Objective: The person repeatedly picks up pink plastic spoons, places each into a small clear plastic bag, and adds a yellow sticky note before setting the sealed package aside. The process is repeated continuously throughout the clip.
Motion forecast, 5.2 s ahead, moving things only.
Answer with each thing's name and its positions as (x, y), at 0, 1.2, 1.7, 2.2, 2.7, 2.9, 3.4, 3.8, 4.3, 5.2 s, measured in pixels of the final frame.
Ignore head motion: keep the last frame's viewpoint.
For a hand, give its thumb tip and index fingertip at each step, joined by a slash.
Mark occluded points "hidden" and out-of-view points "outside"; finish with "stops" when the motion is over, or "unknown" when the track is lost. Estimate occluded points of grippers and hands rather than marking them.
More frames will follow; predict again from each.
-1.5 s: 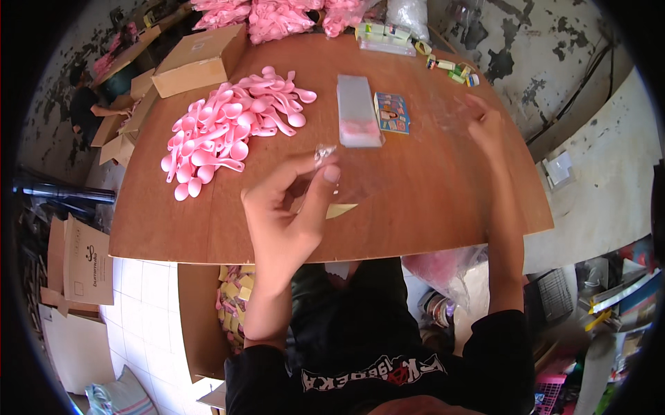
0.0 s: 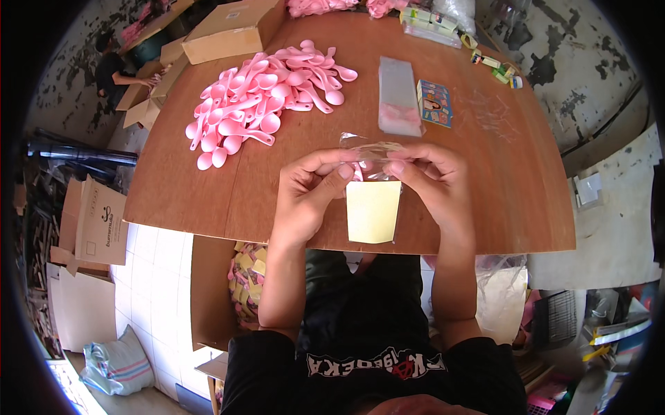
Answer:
clear packet with yellow card and pink spoon: (372, 199) (343, 270) hidden hidden hidden hidden hidden hidden hidden hidden
small clear plastic bag: hidden hidden hidden hidden (391, 95) (392, 96) (390, 80) (376, 101) (317, 115) (341, 151)
yellow card with blue printed front: (435, 102) (435, 102) (435, 102) (435, 102) (435, 102) (435, 102) (435, 102) (435, 100) (435, 99) (373, 126)
left hand: (346, 171)/(356, 154) (327, 272)/(320, 247) (309, 301)/(307, 278) (367, 145)/(372, 131) (361, 122)/(373, 110) (361, 118)/(371, 106) (360, 120)/(375, 104) (365, 110)/(366, 103) (312, 116)/(314, 94) (354, 166)/(331, 112)
right hand: (394, 164)/(387, 152) (396, 239)/(392, 216) (412, 103)/(410, 95) (406, 111)/(406, 108) (401, 109)/(402, 108) (400, 108)/(402, 108) (402, 101)/(405, 101) (421, 98)/(419, 91) (442, 116)/(444, 109) (419, 107)/(417, 98)

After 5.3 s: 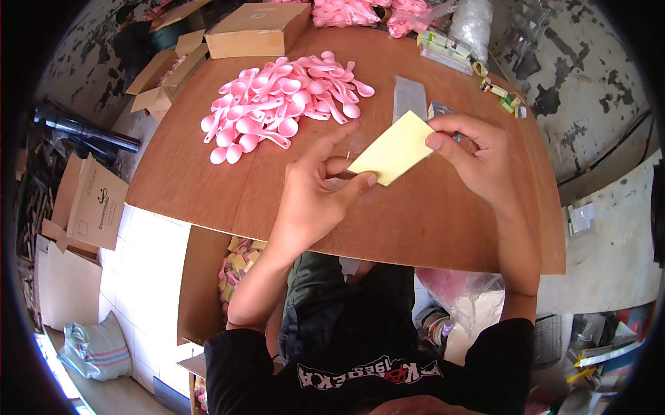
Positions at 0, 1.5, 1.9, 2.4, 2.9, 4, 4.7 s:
small clear plastic bag: (357, 161) (317, 185) (321, 183) (341, 182) (381, 131) (390, 218) (380, 189)
yellow card with blue printed front: (393, 148) (315, 212) (321, 206) (337, 211) (372, 154) (374, 234) (372, 206)
pink plastic spoon: (331, 106) (336, 105) (386, 105) (355, 153) (389, 136) hidden hidden
left hand: (368, 179)/(352, 126) (328, 195)/(305, 150) (331, 186)/(302, 140) (360, 196)/(331, 141) (370, 205)/(317, 129) (372, 208)/(385, 187) (363, 182)/(361, 169)
right hand: (430, 136)/(428, 127) (347, 123)/(356, 117) (415, 68)/(404, 63) (374, 120)/(368, 105) (400, 128)/(397, 115) (405, 187)/(411, 182) (497, 138)/(500, 131)

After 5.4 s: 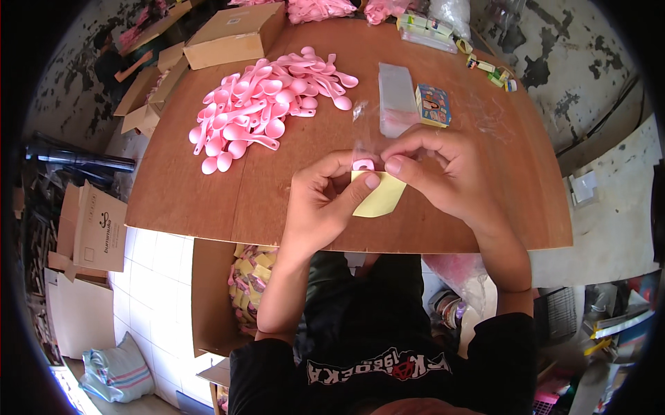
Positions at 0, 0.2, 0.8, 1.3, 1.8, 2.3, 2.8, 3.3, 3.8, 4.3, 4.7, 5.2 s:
small clear plastic bag: (376, 174) (372, 170) (374, 197) (378, 216) (312, 300) hidden hidden hidden hidden hidden hidden hidden
yellow card with blue printed front: (378, 194) (372, 197) (374, 210) (375, 220) (309, 302) hidden hidden hidden hidden hidden hidden hidden
small clear plastic bag: hidden hidden hidden hidden (402, 101) (398, 100) (354, 188) (347, 178) (339, 183) (327, 203) (323, 213) (340, 200)
yellow card with blue printed front: (434, 104) (434, 104) (434, 104) (434, 104) (434, 104) (434, 104) (434, 104) (435, 103) (400, 107) (352, 168) (343, 197) (347, 204)
left hand: (374, 182)/(374, 156) (366, 180)/(367, 159) (347, 175)/(356, 155) (345, 188)/(362, 179) (304, 298)/(314, 277) (331, 302)/(333, 274) (357, 207)/(359, 192) (338, 185)/(330, 158) (331, 170)/(335, 164) (337, 185)/(340, 181) (346, 194)/(347, 184) (357, 190)/(357, 179)
right hand: (392, 167)/(387, 157) (396, 168)/(388, 153) (399, 170)/(392, 159) (414, 189)/(396, 187) (399, 178)/(394, 163) (397, 130)/(400, 112) (405, 220)/(388, 199) (444, 121)/(440, 114) (441, 105)/(435, 97) (384, 150)/(382, 142) (376, 177)/(372, 170) (374, 190)/(365, 179)

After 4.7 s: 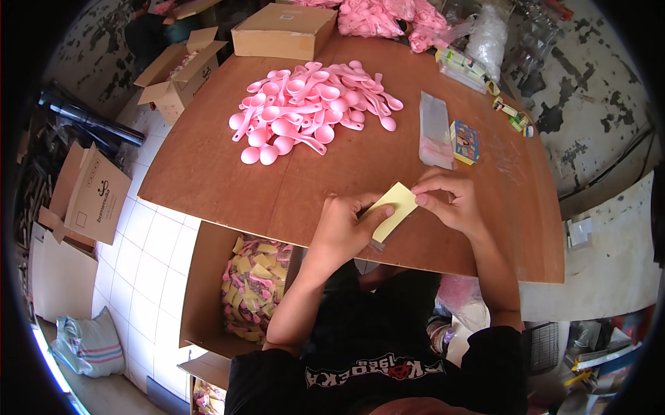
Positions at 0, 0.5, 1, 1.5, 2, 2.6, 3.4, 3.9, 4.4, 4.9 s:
small clear plastic bag: (376, 223) (393, 213) (402, 213) (425, 190) (401, 199) (368, 203) (376, 203) (394, 219) (395, 217) (416, 230)
yellow card with blue printed front: (388, 212) (391, 218) (398, 218) (418, 200) (391, 215) (364, 225) (371, 228) (386, 238) (389, 241) (406, 254)
pink plastic spoon: (381, 114) (381, 114) (381, 114) (381, 114) (381, 114) (379, 128) (421, 151) (417, 163) (401, 188) (409, 234)
left hand: (390, 209)/(389, 200) (400, 207)/(398, 197) (404, 200)/(405, 187) (427, 178)/(429, 162) (395, 206)/(390, 176) (369, 211)/(365, 192) (373, 212)/(368, 190) (394, 224)/(389, 202) (394, 218)/(391, 197) (406, 243)/(401, 193)
right hand: (417, 198)/(415, 192) (413, 209)/(407, 198) (418, 206)/(411, 195) (434, 200)/(426, 181) (413, 197)/(399, 188) (387, 145)/(392, 138) (414, 147)/(414, 126) (420, 154)/(432, 117) (404, 183)/(411, 157) (419, 199)/(423, 189)

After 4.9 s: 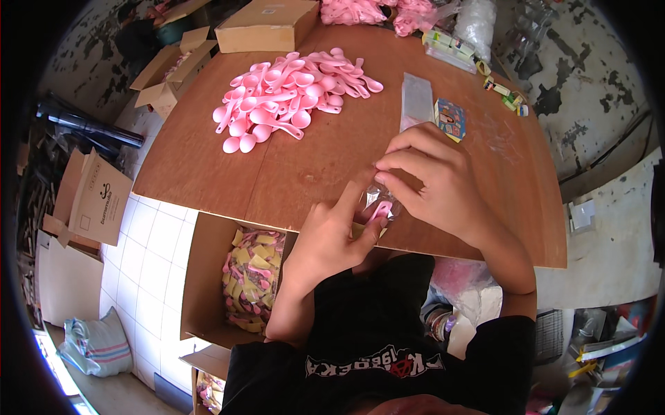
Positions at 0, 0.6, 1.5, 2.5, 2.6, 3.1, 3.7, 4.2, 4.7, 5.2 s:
small clear plastic bag: (378, 203) (398, 207) (400, 168) (387, 164) (386, 165) (384, 193) (381, 198) (324, 251) hidden hidden
yellow card with blue printed front: (372, 230) (381, 241) (402, 197) (387, 190) (386, 191) (383, 209) (378, 208) (319, 261) hidden hidden
pink plastic spoon: (380, 212) (391, 219) (412, 182) (390, 166) (389, 164) (389, 169) (388, 171) (325, 231) hidden hidden
left hand: (381, 222)/(371, 170) (382, 229)/(388, 180) (411, 201)/(370, 129) (375, 160)/(375, 137) (371, 155)/(377, 143) (365, 160)/(372, 147) (358, 165)/(366, 160) (308, 251)/(305, 225) (281, 283)/(269, 253) (364, 306)/(383, 270)
right hand: (388, 174)/(390, 163) (420, 161)/(420, 159) (426, 165)/(417, 149) (409, 162)/(402, 153) (409, 162)/(402, 152) (416, 163)/(411, 156) (415, 177)/(407, 171) (401, 193)/(397, 173) (412, 137)/(420, 121) (412, 135)/(421, 120)

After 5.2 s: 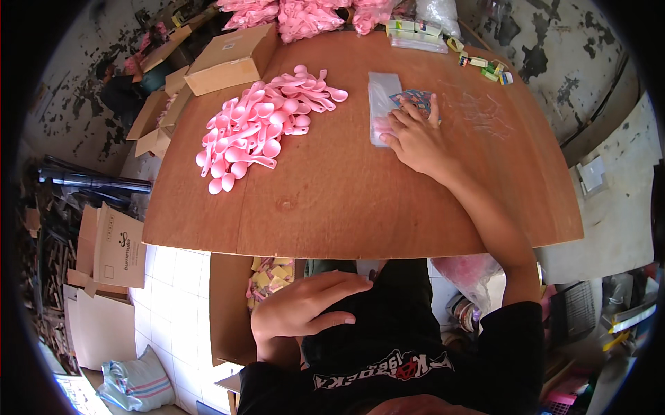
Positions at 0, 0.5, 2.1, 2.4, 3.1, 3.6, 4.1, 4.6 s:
small clear plastic bag: (384, 108) (332, 182) (332, 226) (328, 218) (306, 211) (291, 223) (284, 219) (301, 217)
yellow card with blue printed front: (414, 102) (414, 108) (346, 191) (331, 208) (310, 234) (294, 245) (287, 239) (304, 238)
pink plastic spoon: (331, 92) (331, 92) (331, 92) (331, 92) (331, 92) (338, 92) (351, 168) (343, 165)
left hand: (353, 320)/(367, 284) (334, 210)/(341, 185) (346, 207)/(340, 185) (354, 206)/(348, 185) (342, 222)/(321, 185) (323, 228)/(301, 196) (322, 221)/(295, 187) (337, 225)/(305, 186)
right hand: (385, 136)/(393, 118) (382, 226)/(362, 204) (372, 162)/(374, 156) (357, 187)/(357, 181) (342, 214)/(330, 209) (353, 103)/(350, 98) (376, 181)/(378, 176) (344, 159)/(335, 135)

